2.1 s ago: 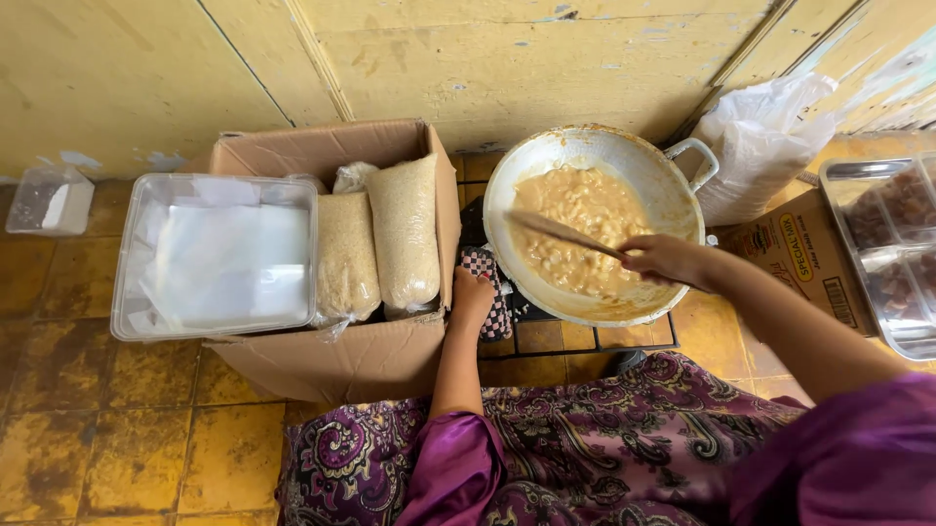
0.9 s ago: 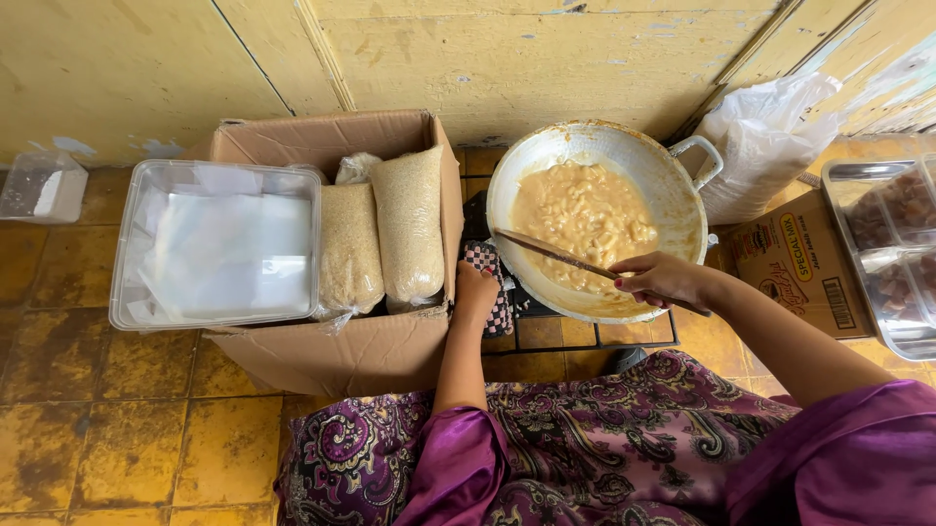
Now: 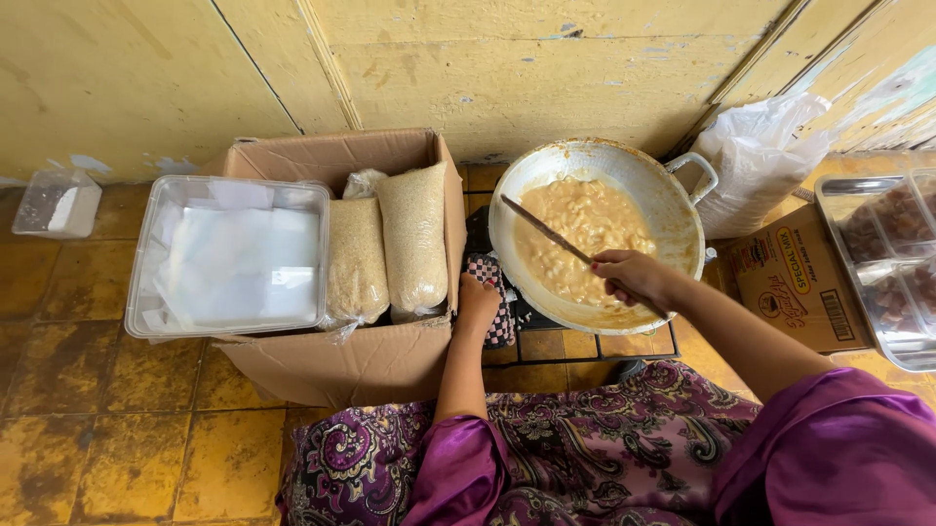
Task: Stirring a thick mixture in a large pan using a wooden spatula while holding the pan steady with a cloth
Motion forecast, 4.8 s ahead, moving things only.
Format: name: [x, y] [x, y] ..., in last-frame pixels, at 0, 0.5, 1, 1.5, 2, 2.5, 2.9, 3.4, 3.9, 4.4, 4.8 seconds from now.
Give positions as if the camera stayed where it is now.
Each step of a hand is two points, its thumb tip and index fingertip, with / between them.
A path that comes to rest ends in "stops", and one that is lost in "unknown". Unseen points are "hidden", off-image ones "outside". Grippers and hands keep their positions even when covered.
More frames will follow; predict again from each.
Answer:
wooden spatula: [579, 254] [619, 306] [616, 278] [599, 248] [686, 261] [675, 238] [656, 237] [669, 252] [696, 268] [731, 262] [632, 282]
right hand: [597, 271]/[589, 264] [638, 319]/[629, 313] [625, 282]/[635, 296] [609, 255]/[609, 265] [702, 268]/[711, 271] [692, 262]/[690, 247] [671, 256]/[661, 240] [678, 273]/[673, 262] [703, 275]/[697, 269] [746, 268]/[746, 267] [643, 290]/[640, 287]

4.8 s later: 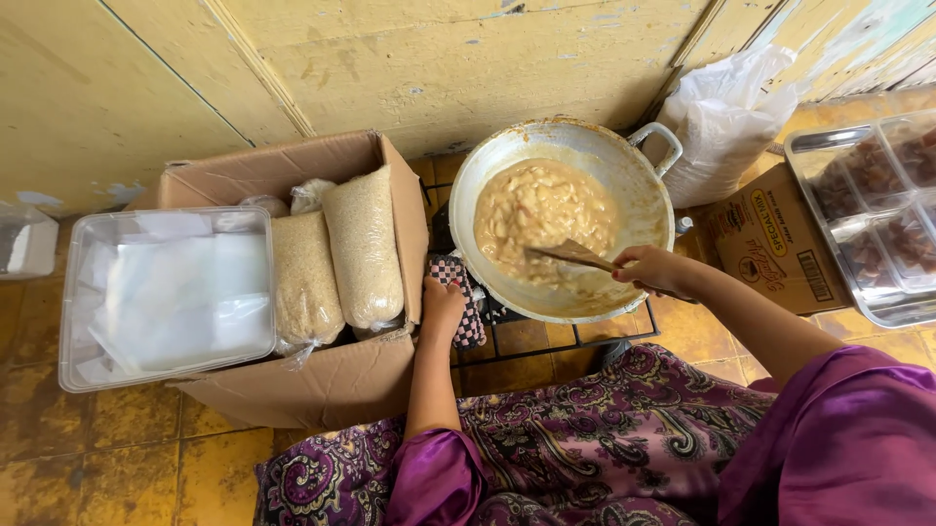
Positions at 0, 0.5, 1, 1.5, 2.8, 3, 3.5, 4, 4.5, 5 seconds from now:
wooden spatula: [605, 266] [620, 224] [638, 244] [604, 223] [601, 216] [595, 219] [608, 204] [640, 216] [607, 231] [645, 232]
right hand: [617, 273]/[615, 270] [632, 235]/[632, 230] [655, 261]/[655, 260] [625, 233]/[616, 230] [617, 222]/[613, 224] [614, 233]/[604, 230] [626, 218]/[613, 211] [659, 226]/[654, 229] [617, 222]/[622, 235] [667, 233]/[660, 239]

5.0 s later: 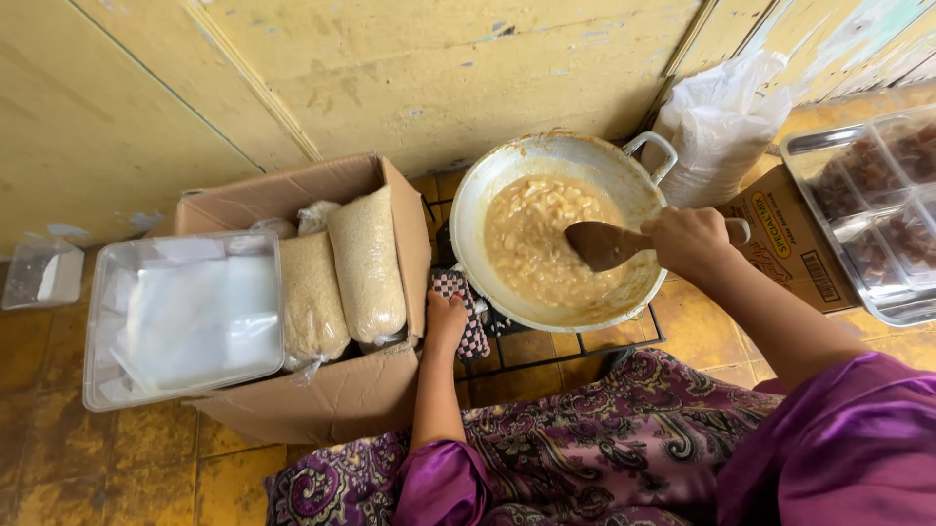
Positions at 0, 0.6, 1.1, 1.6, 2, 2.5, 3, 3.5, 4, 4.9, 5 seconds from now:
wooden spatula: [643, 240] [609, 217] [639, 216] [617, 230] [606, 224] [599, 236] [578, 236] [597, 231] [616, 208] [632, 239] [633, 233]
right hand: [665, 239]/[659, 246] [634, 231]/[621, 229] [657, 223]/[653, 222] [634, 237]/[629, 240] [626, 233]/[615, 233] [621, 245]/[605, 245] [607, 246]/[584, 244] [615, 242]/[605, 238] [635, 224]/[623, 215] [658, 244]/[646, 248] [658, 245]/[641, 240]

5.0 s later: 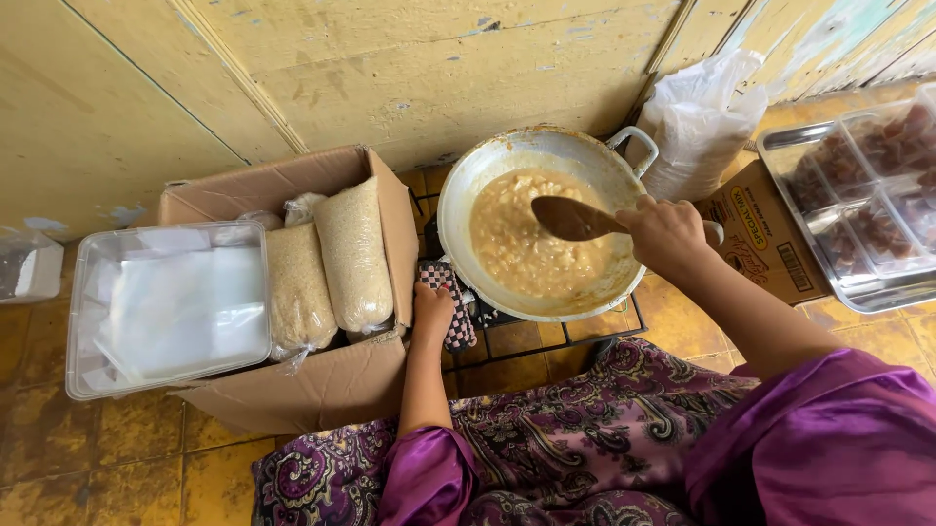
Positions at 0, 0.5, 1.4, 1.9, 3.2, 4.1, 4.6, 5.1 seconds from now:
wooden spatula: [617, 224] [610, 237] [641, 230] [638, 209] [673, 205] [602, 222] [666, 225] [621, 214]
right hand: [641, 235]/[625, 230] [634, 245]/[619, 245] [665, 234]/[652, 240] [660, 216]/[652, 212] [687, 204]/[685, 213] [613, 231]/[612, 229] [681, 232]/[676, 236] [641, 228]/[625, 211]

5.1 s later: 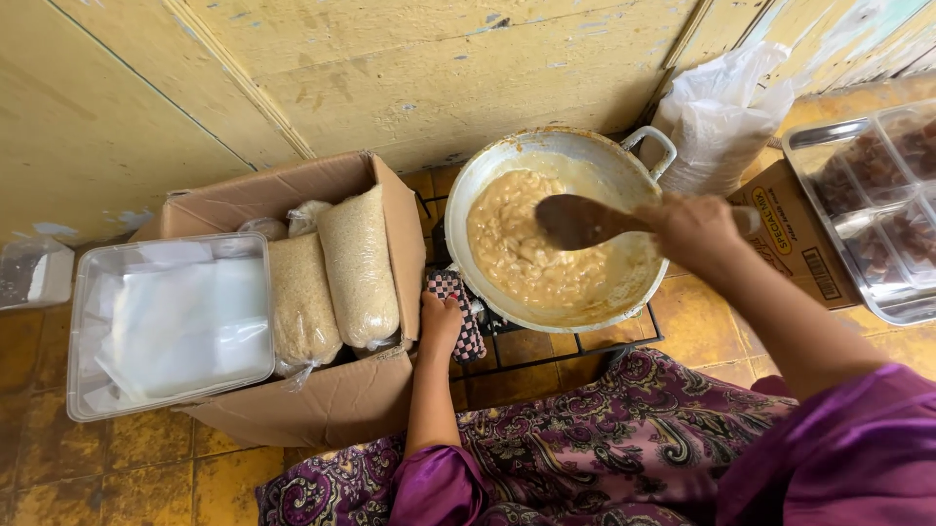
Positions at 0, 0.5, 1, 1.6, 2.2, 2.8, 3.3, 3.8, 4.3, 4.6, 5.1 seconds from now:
wooden spatula: [636, 222] [631, 236] [649, 246] [650, 246] [664, 263] [610, 236] [705, 231] [656, 216] [627, 231] [705, 241] [676, 229]
right hand: [658, 238]/[640, 219] [642, 256]/[634, 240] [654, 263]/[645, 247] [663, 250]/[658, 256] [678, 279]/[668, 263] [623, 245]/[618, 241] [730, 243]/[719, 248] [676, 237]/[671, 220] [645, 253]/[637, 237] [721, 250]/[724, 259] [685, 242]/[681, 229]

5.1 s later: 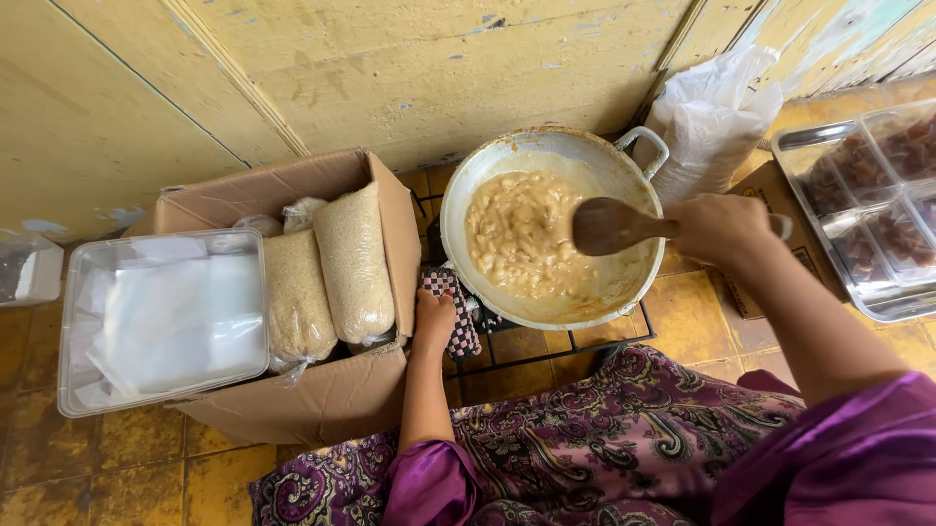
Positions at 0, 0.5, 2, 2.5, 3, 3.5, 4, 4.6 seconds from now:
wooden spatula: [667, 228] [598, 268] [695, 220] [662, 220] [592, 266] [614, 236] [663, 222] [623, 216]
right hand: [675, 240]/[671, 228] [603, 280]/[602, 266] [708, 226]/[705, 233] [679, 236]/[670, 224] [596, 276]/[595, 266] [622, 248]/[617, 239] [673, 236]/[667, 230] [642, 234]/[625, 217]

